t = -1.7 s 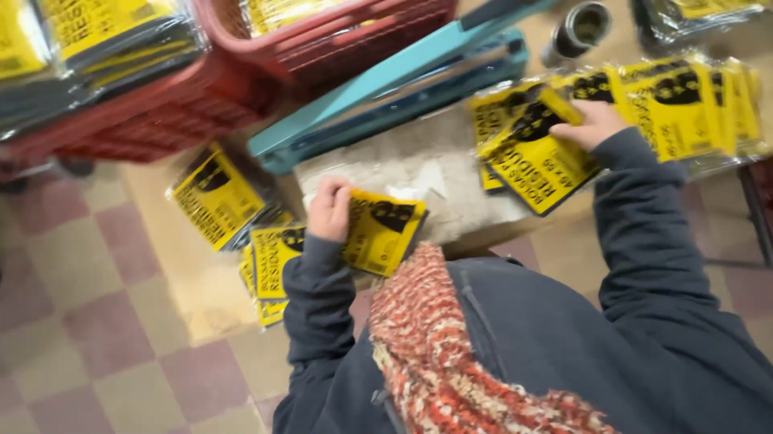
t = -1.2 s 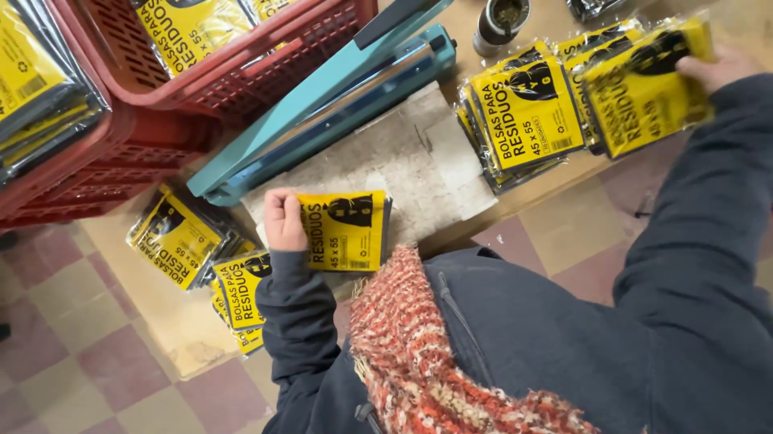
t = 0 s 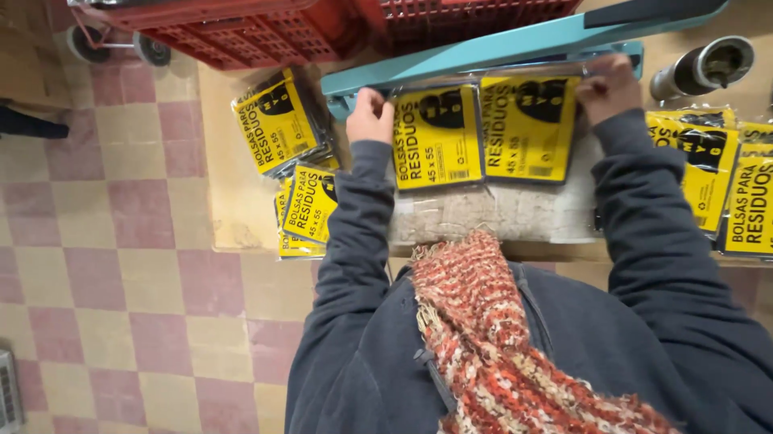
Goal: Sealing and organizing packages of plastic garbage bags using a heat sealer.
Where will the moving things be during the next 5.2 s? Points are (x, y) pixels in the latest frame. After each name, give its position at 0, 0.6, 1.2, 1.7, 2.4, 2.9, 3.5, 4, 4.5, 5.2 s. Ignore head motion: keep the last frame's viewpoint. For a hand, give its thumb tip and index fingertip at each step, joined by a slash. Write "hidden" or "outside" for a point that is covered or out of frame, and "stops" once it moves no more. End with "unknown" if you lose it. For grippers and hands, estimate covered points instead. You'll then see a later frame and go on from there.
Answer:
teal heat sealer: (489, 60) (489, 60) (489, 60) (489, 60) (506, 42) (490, 66) (486, 60) (486, 64) (494, 54) (500, 47)
yellow garbage bag pack: (436, 136) (439, 128) (445, 125) (439, 125) (437, 119) (440, 122) (438, 118) (438, 123) (443, 117) (446, 110)
yellow garbage bag pack: (529, 128) (557, 116) (548, 118) (546, 116) (544, 108) (544, 108) (544, 108) (544, 108) (544, 108) (542, 97)
left hand: (389, 103)/(379, 104) (474, 185)/(471, 131) (491, 193)/(495, 133) (529, 165)/(526, 102) (462, 123)/(422, 81) (464, 129)/(410, 99) (425, 121)/(380, 103) (425, 116)/(386, 110) (430, 110)/(394, 100) (423, 109)/(409, 101)
right hand: (585, 84)/(590, 77) (504, 152)/(514, 105) (517, 139)/(522, 90) (554, 92)/(565, 59) (589, 4)/outside (555, 42)/(567, 25) (549, 38)/(570, 22) (547, 43)/(571, 31) (554, 35)/(575, 28) (562, 97)/(591, 85)

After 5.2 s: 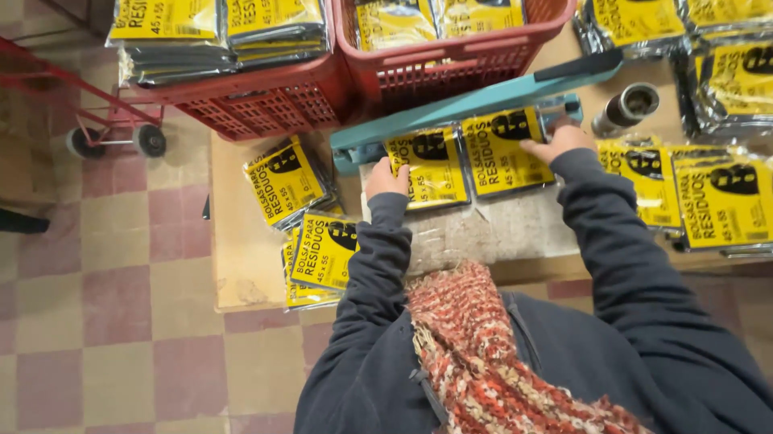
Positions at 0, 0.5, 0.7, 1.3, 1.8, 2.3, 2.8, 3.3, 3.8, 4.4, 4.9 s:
yellow garbage bag pack: (428, 168) (426, 182) (429, 190) (513, 280) (585, 237) hidden hidden hidden hidden hidden hidden
yellow garbage bag pack: (507, 151) (544, 162) (484, 195) (531, 279) (588, 234) (559, 212) (559, 212) (559, 212) hidden hidden hidden
yellow garbage bag pack: (725, 199) (725, 199) (725, 199) (725, 199) (725, 199) (725, 199) (322, 185) (355, 185) (470, 224) (460, 220) (470, 222)
left hand: (407, 168)/(395, 162) (405, 189)/(387, 178) (433, 193)/(424, 179) (509, 268)/(520, 238) (441, 264)/(436, 249) (382, 272)/(379, 265) (346, 237)/(332, 235) (369, 239)/(374, 228) (464, 238)/(447, 238) (454, 239)/(439, 229) (458, 235)/(441, 231)
right hand: (524, 149)/(546, 139) (567, 152)/(579, 139) (512, 192)/(525, 178) (526, 277)/(535, 264) (626, 235)/(621, 233) (460, 190)/(464, 175) (365, 200)/(362, 179) (419, 199)/(410, 182) (530, 231)/(536, 246) (507, 230)/(524, 223) (517, 231)/(535, 227)

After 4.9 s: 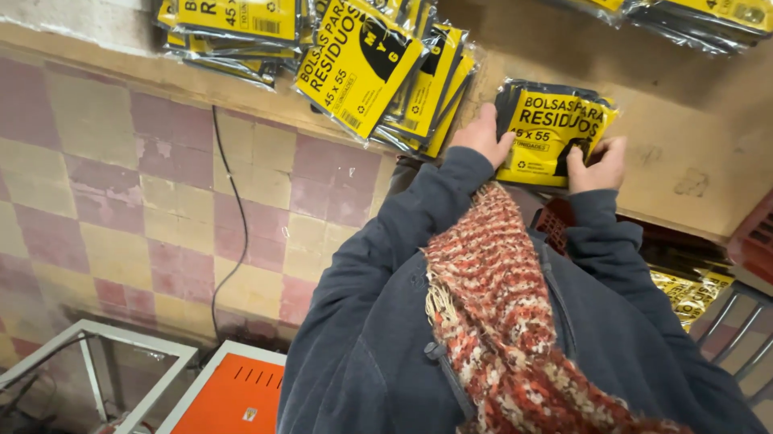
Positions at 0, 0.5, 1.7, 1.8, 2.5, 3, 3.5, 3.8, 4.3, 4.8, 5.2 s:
yellow garbage bag pack: (553, 139) (586, 145) (586, 145) (586, 145) (586, 145) (586, 145) hidden hidden hidden hidden hidden
yellow garbage bag pack: (238, 14) (238, 14) outside outside (106, 15) (592, 43) (604, 137) (588, 147) (529, 181) stops
yellow garbage bag pack: hidden hidden hidden hidden hidden outside outside outside outside (274, 13) (536, 115)
yellow garbage bag pack: (359, 63) (371, 73) (394, 65) stops
left hand: (510, 135)/(489, 120) (363, 120)/(345, 119) (320, 27)/(312, 31) (328, 22)/(316, 27) (320, 75)/(294, 65) (481, 86)/(437, 27) (551, 137)/(524, 125) (496, 117)/(463, 120) (303, 42)/(283, 37) (295, 37)/(280, 38) (485, 112)/(467, 66)
right hand: (576, 148)/(599, 151) (412, 69)/(420, 17) (352, 27)/(349, 2) (352, 25)/outside outside (657, 22)/(649, 50) (632, 147)/(635, 138) (618, 137)/(637, 114) (336, 35)/(320, 2) (350, 55)/(325, 28) (637, 87)/(630, 89)

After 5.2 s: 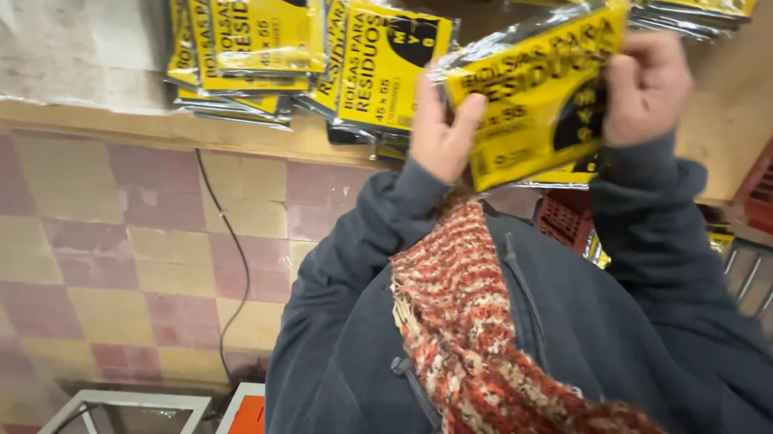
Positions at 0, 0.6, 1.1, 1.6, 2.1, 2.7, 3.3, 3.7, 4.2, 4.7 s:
yellow garbage bag pack: (535, 96) (572, 118) (545, 186) (545, 186) (545, 186) hidden hidden hidden hidden hidden
yellow garbage bag pack: (266, 34) (266, 34) (233, 43) (222, 52) (533, 120) (584, 147) hidden hidden hidden hidden
stack of yellow garbage bag packs: hidden hidden hidden hidden hidden hidden (601, 177) (643, 142) (630, 92) (630, 126)
left hand: (480, 102)/(454, 61) (514, 108)/(477, 66) (244, 86)/(218, 94) (255, 67)/(237, 76) (452, 89)/(437, 46) (500, 115)/(497, 76) (574, 165)/(564, 147) (603, 131)/(601, 122) (589, 106)/(556, 90) (350, 102)/(318, 98)
right hand: (622, 52)/(615, 56) (628, 102)/(643, 93) (302, 83)/(275, 54) (283, 97)/(263, 78) (629, 62)/(619, 83) (597, 121)/(596, 132) (554, 190)/(540, 181) (626, 163)/(619, 159) (627, 112)/(629, 120) (492, 115)/(500, 96)

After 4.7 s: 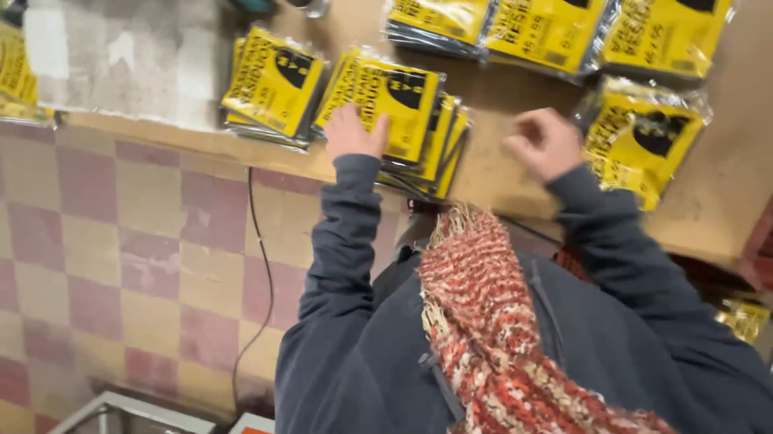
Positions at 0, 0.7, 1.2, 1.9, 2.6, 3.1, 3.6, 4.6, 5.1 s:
yellow garbage bag pack: (393, 111) (430, 99) (415, 118) (496, 131) (509, 128) (512, 121) hidden hidden hidden
yellow garbage bag pack: hidden hidden hidden (438, 145) (446, 129) (471, 107) (512, 125) (429, 149) (429, 149)
yellow garbage bag pack: hidden hidden hidden (380, 105) (380, 105) (380, 105) (380, 105) (380, 105) (373, 90)
left hand: (384, 116)/(357, 110) (388, 148)/(375, 137) (378, 141)/(357, 139) (365, 107)/(336, 95) (431, 131)/(417, 122) (472, 129)/(463, 124) (476, 133)/(475, 118) (367, 160)/(355, 152) (371, 112)/(366, 115)
right hand: (511, 140)/(520, 125) (433, 79)/(446, 63) (426, 96)/(437, 91) (524, 133)/(538, 135) (457, 173)/(476, 129) (475, 139)/(487, 124) (551, 130)/(563, 115) (424, 147)/(425, 106) (373, 148)/(370, 124)

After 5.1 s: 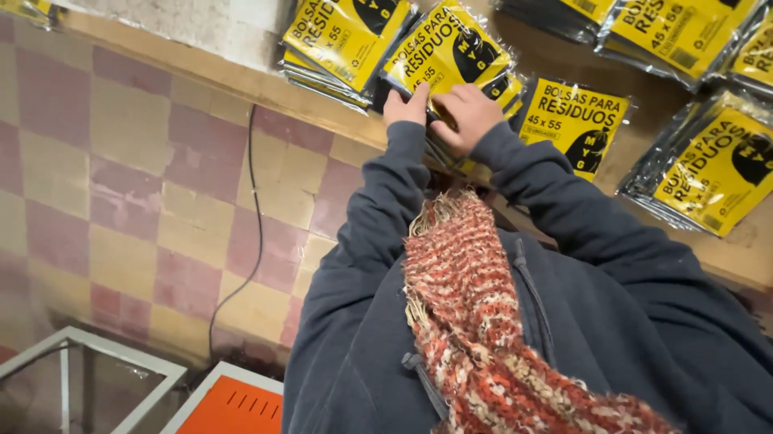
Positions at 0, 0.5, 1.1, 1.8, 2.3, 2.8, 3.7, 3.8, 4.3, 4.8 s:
yellow garbage bag pack: (444, 58) (567, 99) (571, 118) (571, 118) hidden hidden hidden hidden hidden hidden
yellow garbage bag pack: hidden (441, 84) (443, 91) (559, 102) (554, 122) (558, 122) hidden hidden hidden hidden
yellow garbage bag pack: hidden hidden hidden (432, 110) (440, 115) (408, 161) (573, 132) (568, 135) stops
yellow garbage bag pack: (347, 36) (347, 36) (347, 36) (347, 36) (347, 36) (347, 36) (337, 32) (330, 34) (324, 42) (320, 50)
left hand: (425, 83)/(417, 85) (517, 104)/(511, 79) (408, 140)/(394, 132) (516, 116)/(509, 90) (407, 144)/(376, 130) (393, 179)/(385, 169) (336, 64)/(286, 74) (309, 63)/(272, 74) (294, 63)/(279, 80) (282, 67)/(274, 75)
right hand: (437, 126)/(439, 97) (625, 96)/(624, 100) (475, 105)/(483, 64) (604, 102)/(614, 97) (555, 118)/(580, 98) (424, 137)/(433, 118) (580, 122)/(628, 113) (574, 123)/(620, 114) (587, 126)/(616, 120) (591, 130)/(619, 122)

